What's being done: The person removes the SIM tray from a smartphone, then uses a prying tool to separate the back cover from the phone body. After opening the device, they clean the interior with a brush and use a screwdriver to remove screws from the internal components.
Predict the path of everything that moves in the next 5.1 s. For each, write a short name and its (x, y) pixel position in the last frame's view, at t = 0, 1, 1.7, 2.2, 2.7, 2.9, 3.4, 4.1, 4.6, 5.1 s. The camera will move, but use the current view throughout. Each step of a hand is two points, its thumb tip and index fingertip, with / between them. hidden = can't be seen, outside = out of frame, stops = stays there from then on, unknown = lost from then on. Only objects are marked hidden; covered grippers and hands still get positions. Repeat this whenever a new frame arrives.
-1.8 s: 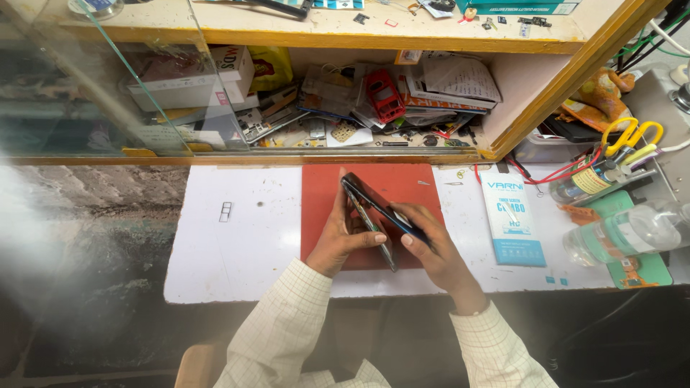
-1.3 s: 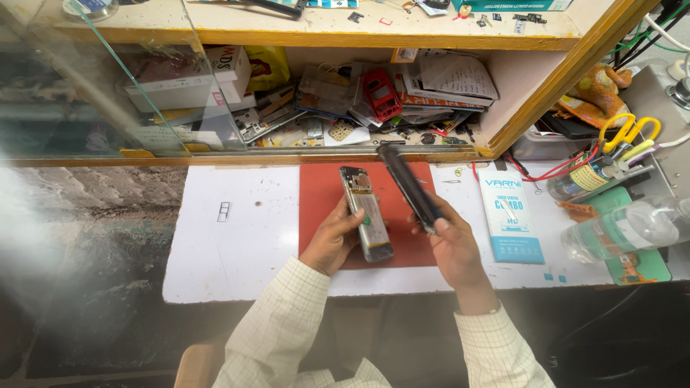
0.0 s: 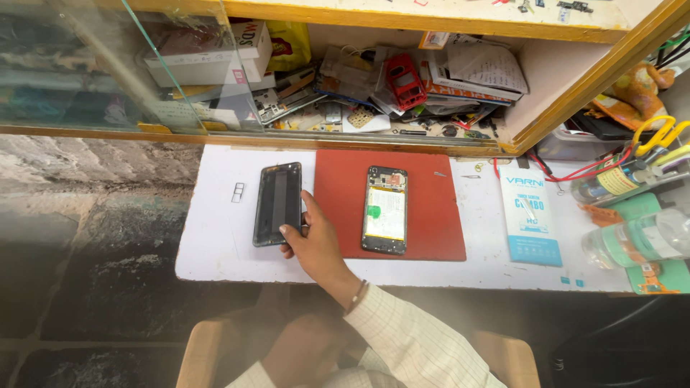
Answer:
black phone back cover: (278, 204) (270, 203) (270, 203) (270, 203) (270, 203) (270, 203) (270, 199) (270, 198) (263, 191) (351, 195)
left hand: (335, 346)/(341, 326) (297, 305)/(295, 277) (332, 325)/(331, 313) (333, 239)/(326, 229) (285, 229)/(271, 220) (274, 224)/(246, 203) (275, 217)/(241, 204) (250, 201)/(241, 204) (245, 200)/(229, 184) (321, 197)/(327, 179)
right hand: (283, 227)/(303, 191) (372, 228)/(405, 200) (386, 245)/(408, 185) (409, 240)/(412, 175) (433, 207)/(440, 176) (436, 207)/(437, 183) (433, 209)/(432, 189) (434, 209)/(431, 191) (437, 213)/(436, 208) (355, 226)/(357, 203)

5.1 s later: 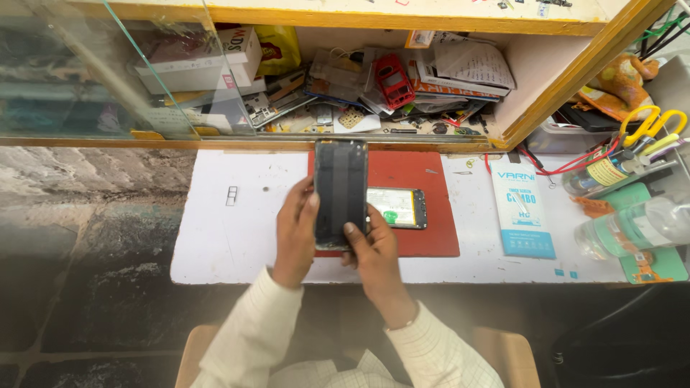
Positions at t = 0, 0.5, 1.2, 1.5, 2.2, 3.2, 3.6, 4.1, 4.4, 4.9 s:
black phone back cover: (341, 195) (379, 186) (350, 192) (350, 195) (356, 193) (356, 196) (357, 196) (353, 192) (349, 192) (347, 189)
white and purple toothbrush: hidden hidden hidden hidden hidden outside outside (499, 334) (387, 362) (343, 206)
left hand: (311, 198)/(317, 179) (350, 169)/(374, 172) (314, 156)/(357, 145) (312, 157)/(355, 141) (318, 157)/(358, 137) (319, 162)/(361, 141) (321, 160)/(362, 140) (317, 159)/(350, 138) (310, 159)/(338, 135) (307, 163)/(336, 136)
right hand: (346, 226)/(348, 202) (392, 213)/(384, 195) (632, 152)/(639, 150) outside outside outside outside (568, 289)/(570, 278) (411, 339)/(408, 317) (350, 226)/(345, 195)

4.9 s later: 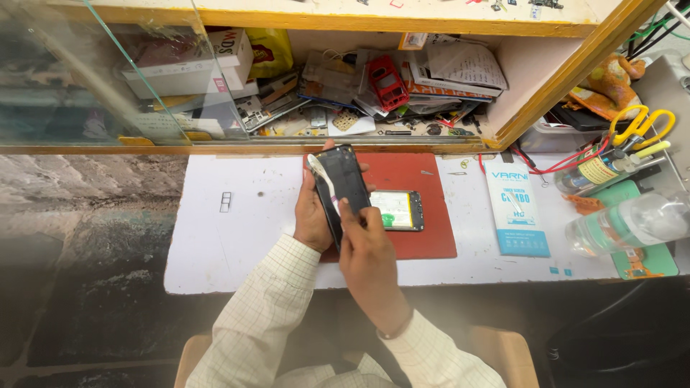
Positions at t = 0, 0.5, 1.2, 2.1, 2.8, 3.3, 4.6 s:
white and purple toothbrush: (340, 211) (368, 199) (359, 275) (384, 219) (400, 262) (398, 266) (383, 230)
left hand: (302, 168)/(331, 141) (300, 170)/(326, 144) (289, 167)/(318, 139) (296, 170)/(324, 142) (291, 170)/(320, 141) (292, 173)/(322, 143) (291, 168)/(316, 141)
right hand: (346, 231)/(341, 200) (367, 219)/(363, 191) (370, 300)/(360, 269) (388, 242)/(382, 213) (405, 293)/(395, 266) (409, 295)/(396, 269) (390, 253)/(382, 227)

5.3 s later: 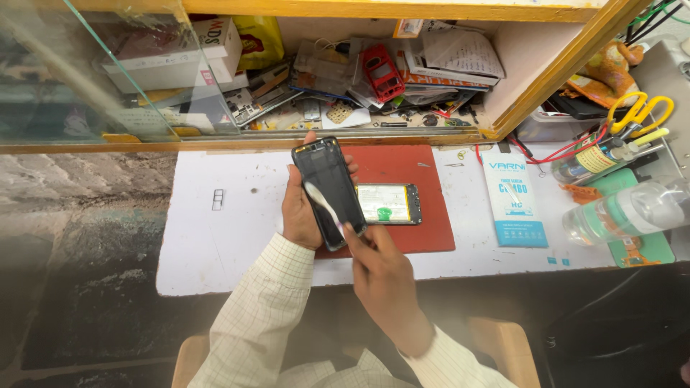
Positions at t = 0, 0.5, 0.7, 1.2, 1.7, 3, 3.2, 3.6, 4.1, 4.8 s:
black phone back cover: (330, 193) (332, 193) (334, 196) (338, 198) (333, 195) (319, 214) (324, 213) (328, 193) (334, 199) (335, 195)
white and purple toothbrush: (345, 232) (364, 187) (373, 187) (381, 184) (331, 206) (338, 276) (343, 275) (372, 243) (364, 191) (327, 217)
left hand: (286, 164)/(311, 135) (288, 163)/(314, 131) (290, 165)/(317, 135) (297, 167)/(325, 139) (293, 164)/(322, 135) (286, 163)/(311, 175) (286, 162)/(316, 177) (276, 162)/(317, 149) (277, 169)/(327, 135) (281, 170)/(334, 140)
right hand: (357, 254)/(343, 226) (370, 211)/(365, 184) (380, 208)/(369, 183) (389, 207)/(378, 183) (341, 230)/(333, 201) (355, 311)/(345, 280) (360, 311)/(349, 278) (377, 261)/(375, 235) (369, 220)/(365, 191) (337, 237)/(328, 210)

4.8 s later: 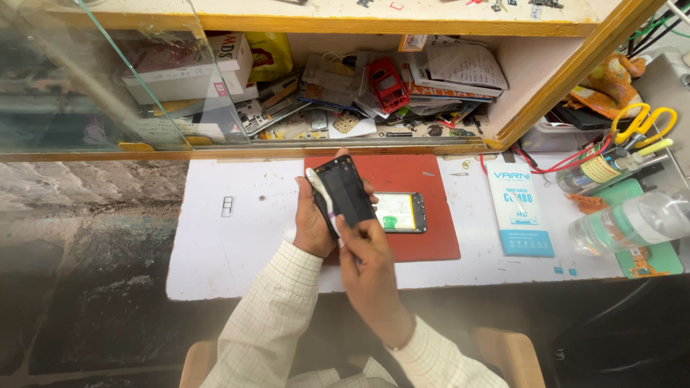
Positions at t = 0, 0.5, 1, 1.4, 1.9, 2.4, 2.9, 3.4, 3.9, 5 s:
white and purple toothbrush: (336, 223) (370, 276) (414, 261) (378, 292) (375, 295) (376, 291) (391, 228) (363, 199) (341, 232) (355, 244)
left hand: (292, 177)/(344, 149) (278, 175)/(329, 146) (283, 174)/(330, 148) (281, 176)/(327, 145) (281, 175)/(331, 143) (281, 174)/(331, 146) (288, 173)/(338, 155) (289, 173)/(334, 149) stops
right hand: (346, 243)/(337, 216) (386, 297)/(370, 272) (428, 285)/(417, 259) (397, 321)/(378, 290) (392, 322)/(377, 288) (392, 318)/(378, 287) (401, 252)/(392, 227) (370, 220)/(364, 194) (352, 251)/(341, 230) (366, 272)/(354, 241)

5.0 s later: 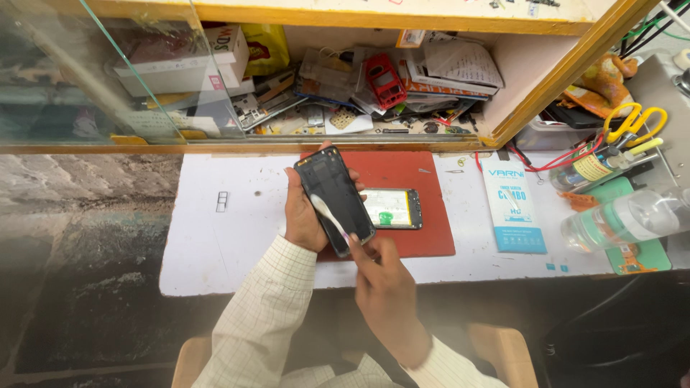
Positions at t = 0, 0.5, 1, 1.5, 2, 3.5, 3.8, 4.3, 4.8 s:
black phone back cover: (334, 202) (333, 201) (331, 202) (328, 200) (317, 204) (243, 203) stops
white and purple toothbrush: (350, 239) (373, 196) (389, 274) (400, 263) (382, 278) (526, 213) (524, 207) stops
left hand: (282, 169)/(327, 144) (282, 170)/(326, 143) (277, 174)/(322, 143) (276, 172)/(319, 143) (266, 170)/(323, 161) (218, 222)/(216, 200) (214, 218)/(208, 192) (344, 237)/(339, 204) (352, 229)/(351, 212)
right hand: (361, 267)/(349, 237) (391, 224)/(376, 196) (404, 302)/(388, 277) (415, 289)/(402, 263) (384, 301)/(381, 269) (523, 221)/(530, 215) (516, 209)/(525, 201) (380, 220)/(378, 206) (365, 188)/(360, 187)

